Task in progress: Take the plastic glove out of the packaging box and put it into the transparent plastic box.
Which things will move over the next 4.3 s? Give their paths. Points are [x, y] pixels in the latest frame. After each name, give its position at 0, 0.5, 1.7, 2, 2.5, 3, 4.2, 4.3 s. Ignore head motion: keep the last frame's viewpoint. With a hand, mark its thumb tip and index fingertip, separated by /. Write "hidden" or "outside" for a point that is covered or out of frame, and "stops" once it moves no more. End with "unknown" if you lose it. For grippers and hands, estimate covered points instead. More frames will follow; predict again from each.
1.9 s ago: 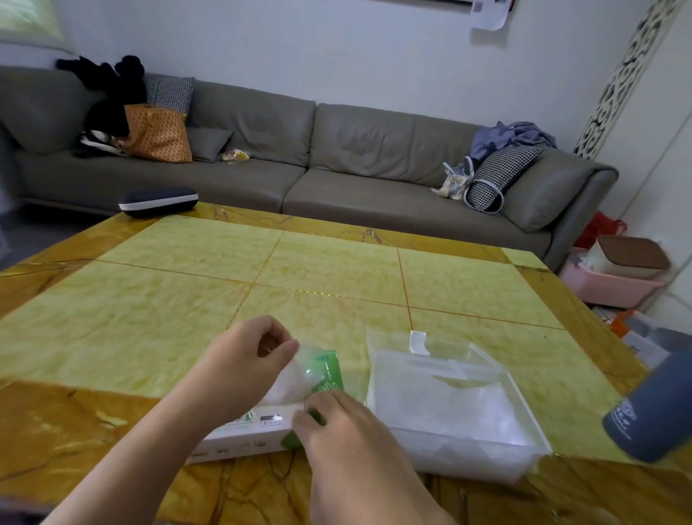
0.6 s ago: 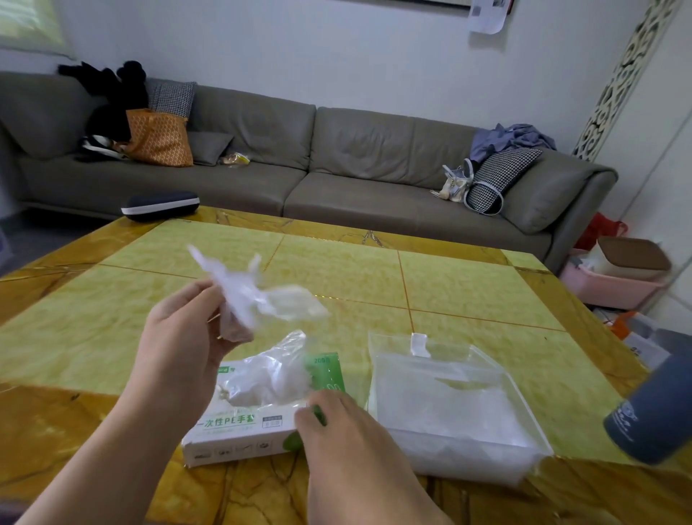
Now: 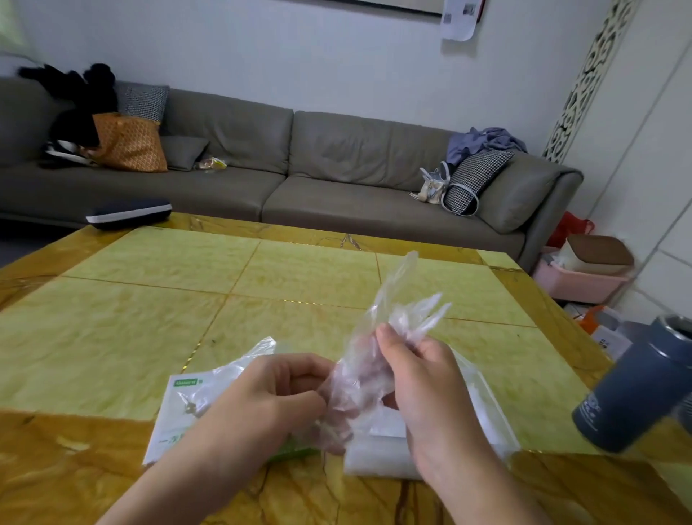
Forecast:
clear plastic glove: [370, 357] [342, 328] [327, 366] [338, 373] [420, 279] [414, 386] [423, 407] [426, 418]
left hand: [326, 415]/[355, 396] [321, 377]/[325, 376] [299, 353]/[309, 352] [309, 357]/[320, 353] [308, 327]/[321, 314] [410, 343]/[430, 344] [393, 391]/[416, 390] [408, 374]/[424, 384]
right hand: [380, 323]/[372, 358] [356, 361]/[364, 350] [405, 324]/[399, 345] [416, 317]/[396, 345] [477, 296]/[468, 292] [463, 398]/[436, 407] [459, 430]/[463, 429] [444, 433]/[450, 431]

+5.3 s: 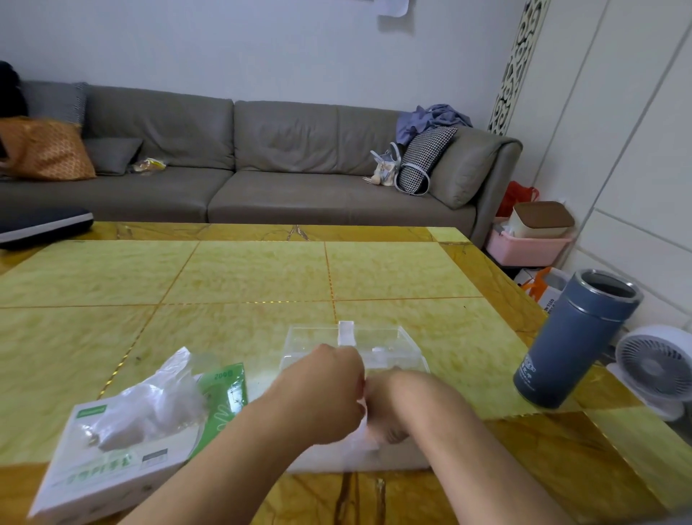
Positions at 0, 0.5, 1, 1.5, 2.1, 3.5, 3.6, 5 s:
clear plastic glove: [155, 405] [155, 405] [155, 405] [122, 407] [45, 304] [266, 393] [268, 391] [266, 348]
left hand: [355, 399]/[352, 390] [344, 417]/[338, 375] [170, 348]/[159, 329] [141, 334]/[147, 345] outside/[16, 276] [254, 380]/[271, 373] [259, 385]/[260, 355] [226, 347]/[223, 335]
right hand: [376, 428]/[369, 409] [385, 425]/[383, 417] [313, 376]/[290, 341] [202, 485]/[171, 428] [210, 476]/[179, 429] [295, 343]/[299, 326] [299, 341]/[304, 327] [311, 377]/[322, 371]

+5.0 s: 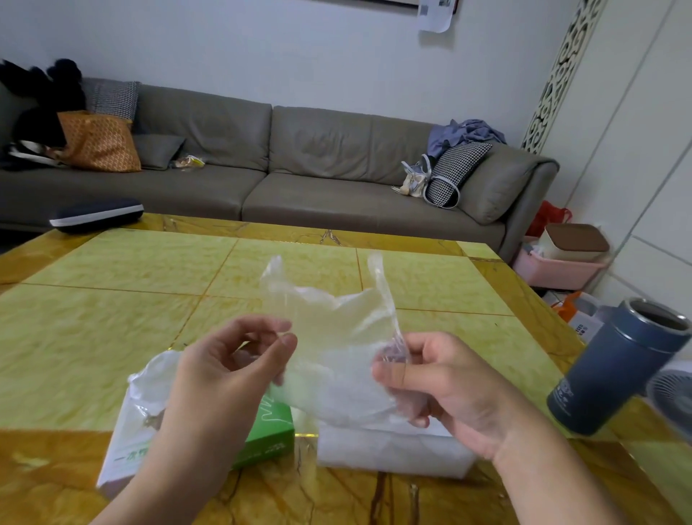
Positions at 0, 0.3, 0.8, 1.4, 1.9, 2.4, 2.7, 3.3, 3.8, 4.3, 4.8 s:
clear plastic glove: [335, 346] [363, 320] [382, 387] [416, 402] [409, 423] [399, 420] [398, 420] [402, 423] [393, 422] hidden hidden
clear plastic glove: [155, 384] [155, 384] [155, 384] [155, 384] [155, 384] [155, 384] [155, 384] [155, 384] [155, 384] [223, 394] [205, 374]
left hand: [292, 342]/[290, 331] [315, 349]/[314, 349] [351, 342]/[347, 318] [426, 425]/[409, 393] [417, 433]/[405, 413] [378, 425]/[372, 418] [371, 420]/[372, 418] [387, 430]/[377, 426] [358, 407]/[416, 398] [225, 369]/[225, 359] [204, 323]/[199, 329]
right hand: [369, 378]/[377, 374] [413, 313]/[433, 336] [433, 361]/[434, 358] [454, 386]/[449, 367] [431, 395]/[416, 391] [409, 443]/[398, 406] [415, 441]/[402, 420] [412, 447]/[399, 399] [402, 406]/[396, 392] [301, 419]/[268, 383] [248, 479]/[214, 419]

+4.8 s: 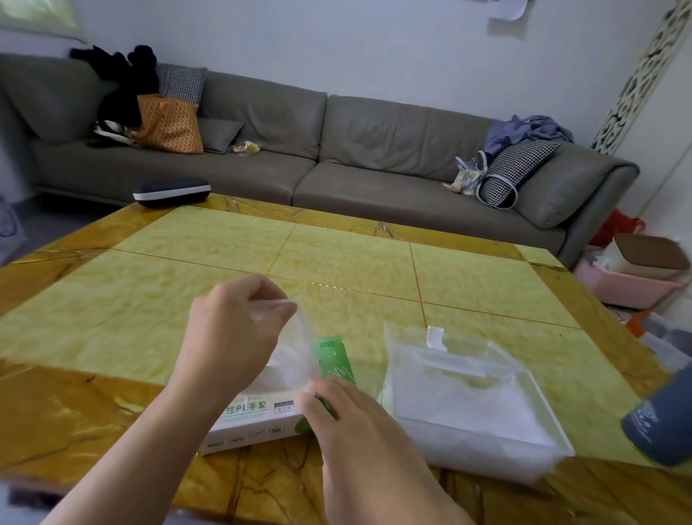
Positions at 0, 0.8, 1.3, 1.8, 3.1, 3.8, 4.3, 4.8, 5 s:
clear plastic glove: [285, 349] [283, 326] [276, 335] [310, 385] [414, 358] [427, 353] [446, 353] [409, 400] [409, 401]
left hand: [292, 300]/[288, 305] [284, 326]/[273, 316] [286, 291]/[293, 295] [317, 302]/[299, 330] [357, 346]/[351, 325] [363, 337]/[358, 316] [383, 377]/[379, 338] [397, 337]/[396, 343] [376, 317]/[381, 330]
right hand: [323, 452]/[294, 392] [324, 452]/[296, 391] [305, 439]/[297, 377] [341, 365]/[319, 386] [478, 314]/[457, 330] [492, 308]/[482, 307] [490, 337]/[483, 332] [442, 361]/[426, 345] [448, 365]/[434, 350]

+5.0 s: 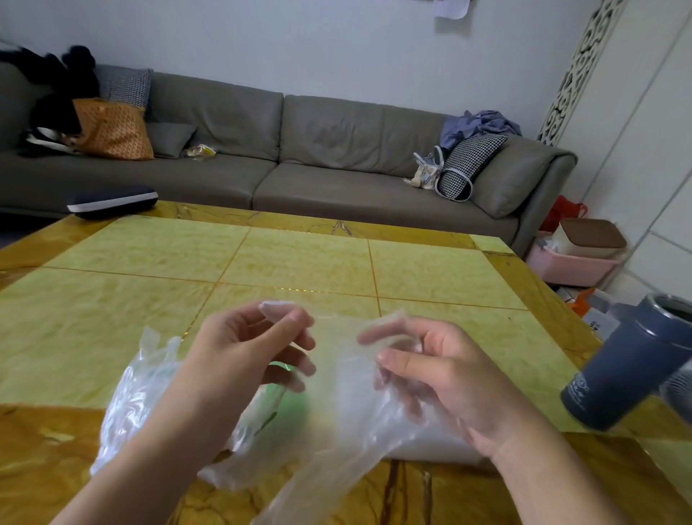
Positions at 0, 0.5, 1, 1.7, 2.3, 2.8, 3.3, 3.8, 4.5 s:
clear plastic glove: [330, 401] [418, 317] [429, 392] [428, 406] [429, 410] [412, 415] [413, 414] [419, 413] [418, 406]
left hand: [303, 318]/[311, 331] [382, 304]/[392, 301] [392, 351]/[419, 356] [418, 422]/[385, 400] [378, 402]/[383, 398] [404, 376]/[411, 378] [390, 417]/[383, 398] [398, 413]/[393, 396] [379, 379]/[406, 365]
right hand: [381, 359]/[366, 345] [483, 297]/[472, 292] [474, 387]/[447, 400] [484, 411]/[486, 418] [474, 382]/[474, 396] [420, 424]/[435, 423] [419, 434]/[424, 414] [421, 429]/[424, 416] [451, 382]/[426, 385]

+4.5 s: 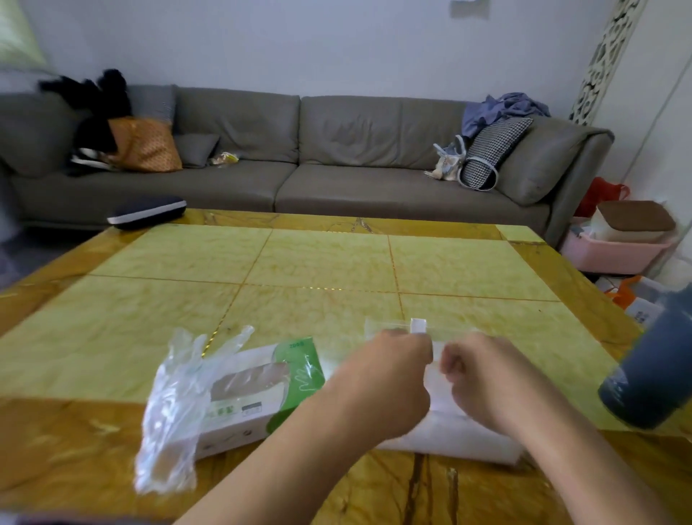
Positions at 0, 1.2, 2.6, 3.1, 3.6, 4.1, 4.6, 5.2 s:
clear plastic glove: [178, 406] [259, 342] [364, 334] [355, 321] [421, 282] [420, 368] [447, 400] [450, 407]
left hand: [396, 374]/[423, 360] [249, 301]/[264, 309] [302, 335]/[318, 333] [307, 319]/[316, 310] [343, 325]/[344, 311] [369, 321]/[376, 316] [440, 404]/[420, 387] [437, 408]/[425, 408]
right hand: [472, 377]/[446, 379] [402, 336]/[389, 339] [449, 293]/[423, 318] [399, 337]/[397, 347] [459, 293]/[444, 301] [474, 372]/[458, 371] [503, 406]/[448, 406] [467, 386]/[467, 398]

